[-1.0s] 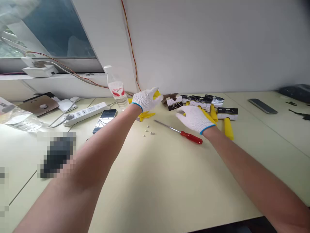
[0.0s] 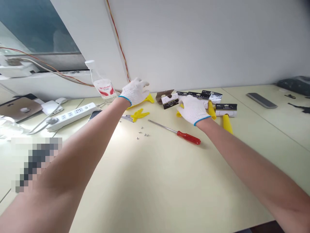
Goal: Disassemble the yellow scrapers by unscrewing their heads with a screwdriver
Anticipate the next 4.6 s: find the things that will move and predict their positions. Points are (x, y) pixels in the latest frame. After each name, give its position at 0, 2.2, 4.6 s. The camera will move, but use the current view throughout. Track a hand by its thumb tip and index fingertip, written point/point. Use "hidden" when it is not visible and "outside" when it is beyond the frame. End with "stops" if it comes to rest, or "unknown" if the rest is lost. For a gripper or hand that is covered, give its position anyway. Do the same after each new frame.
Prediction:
yellow scraper with metal blade: (180, 111) (157, 134) (145, 134)
cardboard packaging sleeve: (183, 95) (146, 110) (173, 115)
left hand: (148, 92)/(148, 87) (140, 96)/(137, 103) unknown
right hand: (179, 108)/(179, 104) (162, 115)/(167, 104) (141, 128)/(144, 133)

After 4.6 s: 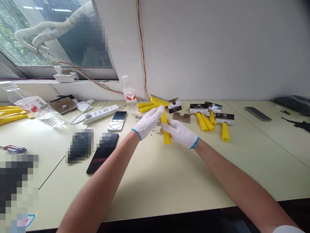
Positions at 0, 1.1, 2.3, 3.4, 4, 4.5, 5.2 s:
yellow scraper with metal blade: (165, 126) (137, 125) (144, 123) (147, 121) stops
red-handled screwdriver: hidden (174, 131) (176, 139) stops
right hand: (160, 123)/(159, 129) (176, 134)/(181, 141) (177, 137)/(179, 148) (178, 138)/(182, 152) (176, 139)/(183, 147) stops

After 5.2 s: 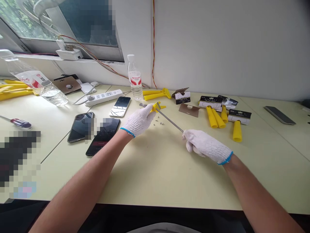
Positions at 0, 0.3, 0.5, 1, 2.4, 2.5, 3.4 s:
right hand: (183, 131)/(186, 143) (182, 131)/(187, 142) (182, 130)/(187, 143) (183, 130)/(186, 142) (187, 125)/(189, 142) stops

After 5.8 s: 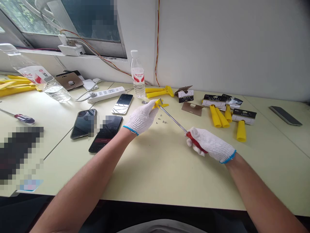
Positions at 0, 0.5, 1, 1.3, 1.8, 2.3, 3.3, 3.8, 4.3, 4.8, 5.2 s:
yellow scraper with metal blade: (155, 107) (156, 107) (149, 117) (152, 119) (151, 122) (149, 121) (142, 123) (142, 114) (142, 114) (144, 108) (145, 107)
red-handled screwdriver: (186, 132) (186, 133) (194, 126) (185, 122) (203, 131) (200, 128) (194, 124) (187, 124) (183, 125) (186, 127) (183, 129)
left hand: (156, 109)/(157, 110) (157, 109)/(158, 111) (160, 108)/(161, 107) (163, 112)/(163, 112) (163, 116)/(161, 118) (160, 112)/(161, 113) (156, 107)/(153, 112) (153, 106)/(149, 110) (154, 106)/(149, 112) stops
right hand: (186, 129)/(189, 142) (187, 127)/(188, 143) (194, 125)/(199, 131) (186, 121)/(187, 118) (167, 110)/(165, 112) (170, 112)/(171, 113) (194, 127)/(200, 131) (186, 126)/(191, 136) (183, 129)/(190, 136) (188, 126)/(189, 139) (184, 127)/(184, 142)

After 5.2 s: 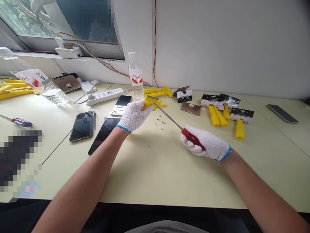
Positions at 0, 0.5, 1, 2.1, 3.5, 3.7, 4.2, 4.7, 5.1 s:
right hand: (183, 127)/(183, 142) (184, 126)/(184, 136) (183, 128)/(188, 135) (183, 129)/(183, 142) (182, 130)/(187, 142) (182, 132)/(189, 140) (184, 130)/(190, 141) (184, 130)/(189, 140) (182, 130)/(187, 142)

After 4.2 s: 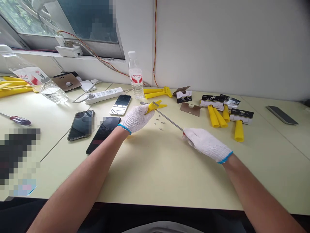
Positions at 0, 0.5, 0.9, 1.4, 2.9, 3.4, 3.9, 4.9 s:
right hand: (183, 130)/(189, 141) (183, 130)/(188, 140) (181, 130)/(186, 142) (183, 128)/(187, 140) (186, 124)/(186, 136) (183, 127)/(183, 137) (181, 128)/(183, 134) (182, 131)/(182, 127)

